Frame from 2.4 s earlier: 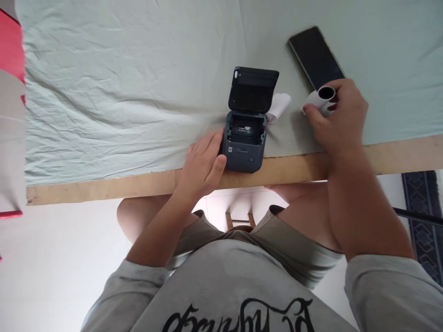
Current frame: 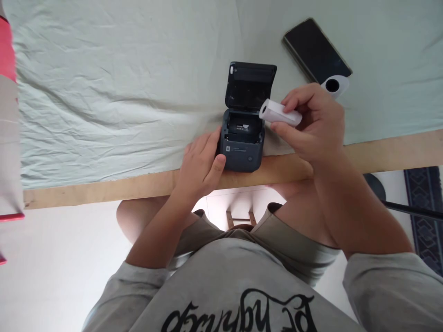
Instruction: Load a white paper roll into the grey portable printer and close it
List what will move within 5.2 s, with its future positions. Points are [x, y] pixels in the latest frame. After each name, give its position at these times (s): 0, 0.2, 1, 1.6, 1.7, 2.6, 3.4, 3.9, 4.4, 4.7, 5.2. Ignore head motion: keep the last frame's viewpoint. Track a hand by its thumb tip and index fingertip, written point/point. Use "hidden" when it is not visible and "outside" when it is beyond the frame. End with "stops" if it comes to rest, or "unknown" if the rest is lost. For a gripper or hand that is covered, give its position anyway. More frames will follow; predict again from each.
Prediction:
grey portable printer: [242, 140] [243, 124] [243, 124] [243, 124] [243, 124] [243, 124] [243, 124] [243, 124] [242, 143] stops
white paper roll with narrow core: [280, 114] [260, 122] [238, 155] [232, 156] [231, 159] [231, 165] [234, 165] [244, 152] [248, 120] [241, 129] [238, 136]
left hand: [226, 155]/[225, 128] [204, 145]/[213, 124] [232, 164]/[235, 123] [228, 169]/[237, 126] [224, 169]/[241, 127] [230, 172]/[248, 133] [233, 162]/[257, 137] [214, 140]/[244, 130] [233, 149]/[226, 123] [234, 153]/[227, 124] [228, 144]/[228, 127]
right hand: [269, 126]/[280, 115] [252, 137]/[266, 123] [246, 158]/[238, 169] [244, 173]/[244, 179] [251, 180]/[242, 180] [240, 168]/[239, 180] [242, 170]/[236, 175] [245, 158]/[253, 164] [243, 125]/[242, 123] [241, 122]/[241, 124] [237, 147]/[240, 157]

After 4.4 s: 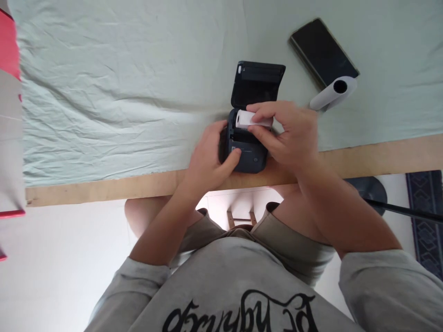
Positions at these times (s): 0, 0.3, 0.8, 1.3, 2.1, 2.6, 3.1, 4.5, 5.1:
white paper roll with narrow core: [253, 120] [246, 129] [243, 136] [249, 137] [248, 150] [246, 150] hidden hidden [249, 132]
left hand: [238, 149]/[232, 123] [240, 153]/[232, 123] [234, 144]/[234, 126] [240, 152]/[232, 125] [244, 156]/[238, 121] [245, 156]/[241, 129] [251, 173]/[231, 124] [237, 156]/[229, 128] [236, 156]/[228, 128]
right hand: [249, 125]/[249, 123] [247, 122]/[247, 124] [243, 147]/[246, 157] [272, 116]/[280, 95] [253, 130]/[253, 114] [252, 134]/[248, 116] [252, 132]/[249, 114] [263, 148]/[262, 111] [270, 98]/[281, 96]

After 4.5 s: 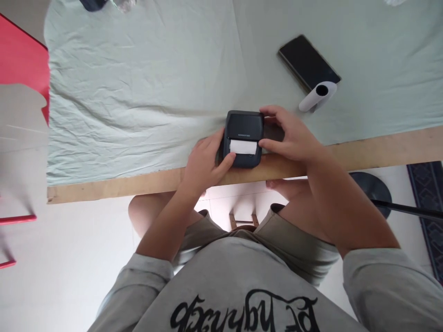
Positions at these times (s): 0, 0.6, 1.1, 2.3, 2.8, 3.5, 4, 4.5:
white paper roll with narrow core: hidden [244, 131] [244, 135] [284, 106] [278, 109] stops
white paper roll with wide black core: [316, 96] [316, 96] [316, 96] [316, 96] [314, 94] [306, 93] [247, 121] [239, 128]
right hand: [256, 144]/[254, 112] [259, 100]/[269, 99] [248, 131]/[241, 123] [273, 113]/[276, 104] [311, 99]/[317, 77] [293, 106]/[302, 88] [248, 124]/[239, 120] [246, 131]/[243, 138]

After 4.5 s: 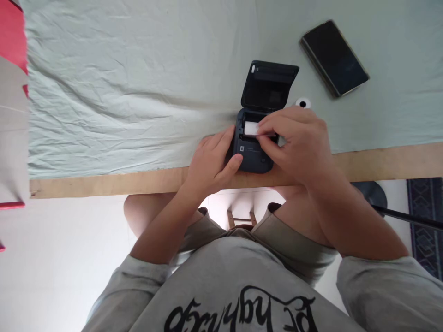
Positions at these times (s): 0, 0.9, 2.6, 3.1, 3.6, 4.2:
white paper roll with wide black core: [254, 128] [257, 143] hidden hidden hidden hidden
left hand: [243, 153]/[238, 127] [243, 151]/[237, 127] [256, 157]/[256, 131] [257, 156]/[258, 130] [255, 160]/[246, 126] [253, 176]/[238, 126]
right hand: [262, 132]/[257, 140] [285, 112]/[293, 99] unknown

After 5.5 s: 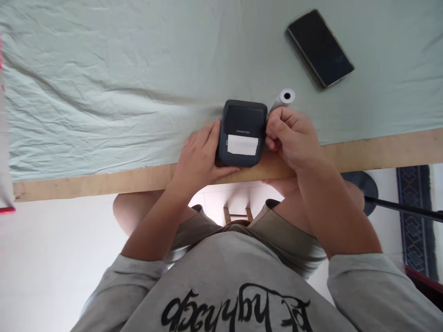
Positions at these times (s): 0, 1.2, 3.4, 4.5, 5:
white paper roll with narrow core: [282, 101] [282, 101] [282, 101] [278, 110] [278, 114]
left hand: [242, 167]/[223, 120] [241, 167]/[228, 123] [230, 148]/[222, 121] stops
right hand: [265, 115]/[272, 130] [247, 133]/[271, 135] unknown

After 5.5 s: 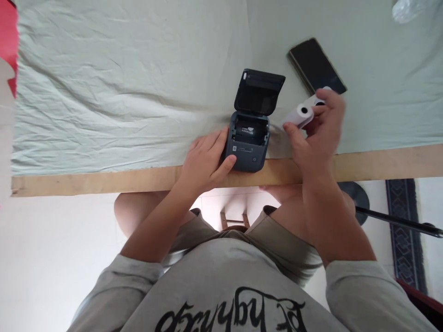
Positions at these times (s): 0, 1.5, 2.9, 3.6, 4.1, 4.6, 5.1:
white paper roll with narrow core: [297, 117] [248, 139] hidden hidden hidden hidden hidden
left hand: [237, 154]/[228, 129] [238, 149]/[232, 129] [244, 163]/[242, 132] [247, 171]/[232, 127] [243, 177]/[232, 127] stops
right hand: [282, 128]/[303, 99] [254, 152]/[250, 154] [255, 136]/[253, 117] [257, 134]/[254, 117] [260, 141]/[261, 115] [250, 177]/[259, 119] [251, 176]/[267, 112]

